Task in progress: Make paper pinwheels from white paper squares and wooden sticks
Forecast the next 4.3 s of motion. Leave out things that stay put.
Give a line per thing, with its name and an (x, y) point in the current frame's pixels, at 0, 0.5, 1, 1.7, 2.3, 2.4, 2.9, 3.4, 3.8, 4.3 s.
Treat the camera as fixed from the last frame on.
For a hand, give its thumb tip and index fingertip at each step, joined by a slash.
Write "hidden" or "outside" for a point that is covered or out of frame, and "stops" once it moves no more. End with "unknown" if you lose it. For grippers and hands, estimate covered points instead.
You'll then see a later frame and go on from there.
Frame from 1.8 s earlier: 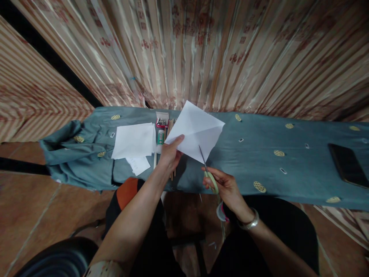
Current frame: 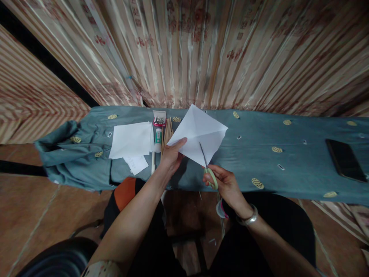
creased white paper square: (197, 135) (198, 135) (198, 136) (189, 132) (208, 160) (216, 148) (203, 146) (187, 132) (187, 131) (190, 132)
scissors with light green handles: (208, 168) (208, 168) (208, 168) (227, 178) (238, 157) (245, 153) (228, 150) (216, 169) (205, 179) (205, 177)
left hand: (189, 139)/(184, 135) (190, 140)/(185, 136) (190, 140)/(185, 136) (180, 135)/(175, 131) (198, 149)/(196, 147) (189, 140)/(198, 143) (214, 163)/(208, 155) (193, 146)/(181, 136) stops
right hand: (204, 176)/(204, 169) (204, 176)/(205, 169) (204, 175)/(204, 170) (232, 187)/(219, 178) (228, 166)/(230, 157) (232, 160)/(236, 151) (215, 158)/(221, 150) (207, 172)/(207, 166) (201, 186)/(196, 184) (200, 184)/(196, 183)

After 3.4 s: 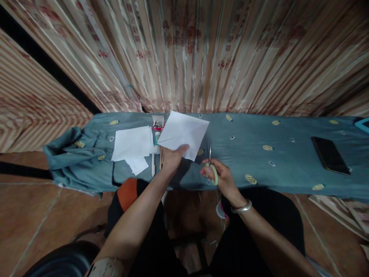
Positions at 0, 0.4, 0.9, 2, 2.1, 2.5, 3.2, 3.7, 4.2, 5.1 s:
creased white paper square: (183, 134) (184, 133) (186, 134) (186, 134) (186, 134) (188, 137) (190, 138) (190, 139) (191, 140) (194, 144)
scissors with light green handles: (211, 165) (201, 175) (200, 174) (201, 173) (201, 173) (202, 172) (202, 172) stops
right hand: (202, 169)/(203, 164) (197, 181)/(194, 181) (196, 179)/(193, 180) (196, 180)/(195, 180) (196, 179)/(195, 179) (196, 179)/(196, 177) stops

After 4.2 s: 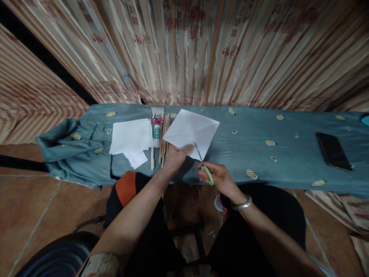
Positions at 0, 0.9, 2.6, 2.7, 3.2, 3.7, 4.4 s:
creased white paper square: (191, 133) (195, 137) (187, 131) (189, 133) (191, 136) (195, 142) (197, 147)
scissors with light green handles: (203, 165) (204, 164) (225, 152) stops
left hand: (193, 146)/(188, 140) (196, 150)/(190, 142) (190, 144)/(182, 136) (191, 146)/(185, 139) (192, 149)/(186, 142) (198, 154)/(194, 145) (199, 156)/(196, 149)
right hand: (197, 173)/(196, 170) (197, 172)/(197, 170) (228, 159)/(231, 152) (226, 159)/(230, 153) (228, 154)/(227, 158) (202, 156)/(200, 154) (209, 151)/(206, 153)

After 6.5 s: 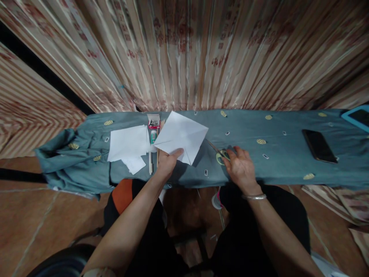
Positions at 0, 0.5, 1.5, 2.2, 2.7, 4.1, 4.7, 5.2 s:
creased white paper square: (181, 137) (183, 138) (199, 144) (182, 139) (158, 130) (164, 131) (163, 131) (167, 132)
scissors with light green handles: (220, 153) (219, 148) (232, 144) (213, 144) (190, 165) (185, 164) stops
left hand: (184, 149)/(177, 141) (179, 145)/(176, 142) (183, 145)/(185, 145) (175, 140)/(170, 133) (150, 133)/(148, 127) (156, 135)/(154, 128) (156, 134)/(154, 129) (159, 136)/(157, 130)
right hand: (224, 158)/(225, 152) (219, 152)/(220, 150) (216, 146)/(221, 143) (198, 145)/(200, 142) (182, 170)/(178, 169) (178, 170)/(177, 171) stops

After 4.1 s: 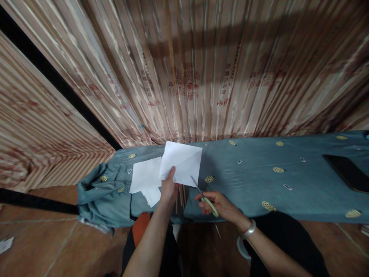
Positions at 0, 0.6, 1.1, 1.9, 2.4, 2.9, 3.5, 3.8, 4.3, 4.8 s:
creased white paper square: (181, 163) (180, 163) (184, 164) (188, 166) (190, 167) (191, 168) (191, 168) (182, 163) (202, 183) (212, 169)
scissors with light green handles: (204, 197) (203, 197) (203, 196) (204, 195) (205, 195) (205, 194) (204, 194) (214, 193) (232, 173) (239, 167)
left hand: (174, 167)/(173, 161) (174, 167)/(172, 161) (177, 168)/(175, 163) (180, 169)/(177, 163) (183, 170)/(180, 165) (183, 171)/(181, 166) (183, 170)/(180, 165) (176, 168)/(173, 162) (192, 179)/(185, 171) (193, 175)/(198, 174)
right hand: (197, 204)/(195, 204) (196, 205)/(197, 205) (196, 205)/(197, 203) (196, 204)/(198, 203) (196, 204)/(198, 202) (196, 201)/(198, 202) (195, 202)/(198, 203) (208, 200)/(209, 202) (220, 180)/(221, 173) (226, 169)/(226, 166)

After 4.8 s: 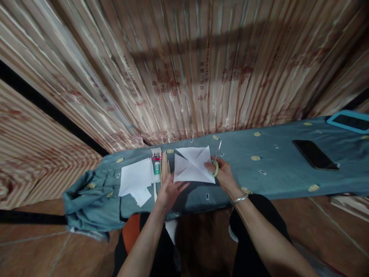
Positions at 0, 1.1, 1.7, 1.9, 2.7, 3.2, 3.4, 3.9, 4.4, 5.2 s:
creased white paper square: (194, 165) (172, 170) (173, 171) (174, 172) (175, 171) (175, 170) (175, 170) (177, 170) (178, 171) (181, 173)
scissors with light green handles: (216, 160) (203, 199) (199, 199) (200, 199) (200, 199) (199, 199) (199, 199) (199, 198) stops
left hand: (174, 173)/(180, 171) (176, 178)/(168, 170) (177, 180)/(170, 172) (178, 180)/(171, 172) (179, 179)/(171, 171) (179, 179)/(171, 170) (178, 179)/(171, 170) (180, 179)/(173, 171) (182, 180)/(174, 171) (184, 182)/(176, 172)
right hand: (204, 164)/(206, 160) (194, 208)/(198, 213) (192, 208)/(200, 215) (193, 208)/(202, 216) (193, 209)/(195, 211) (193, 210)/(195, 210) (193, 209)/(195, 210) (192, 208)/(194, 208) stops

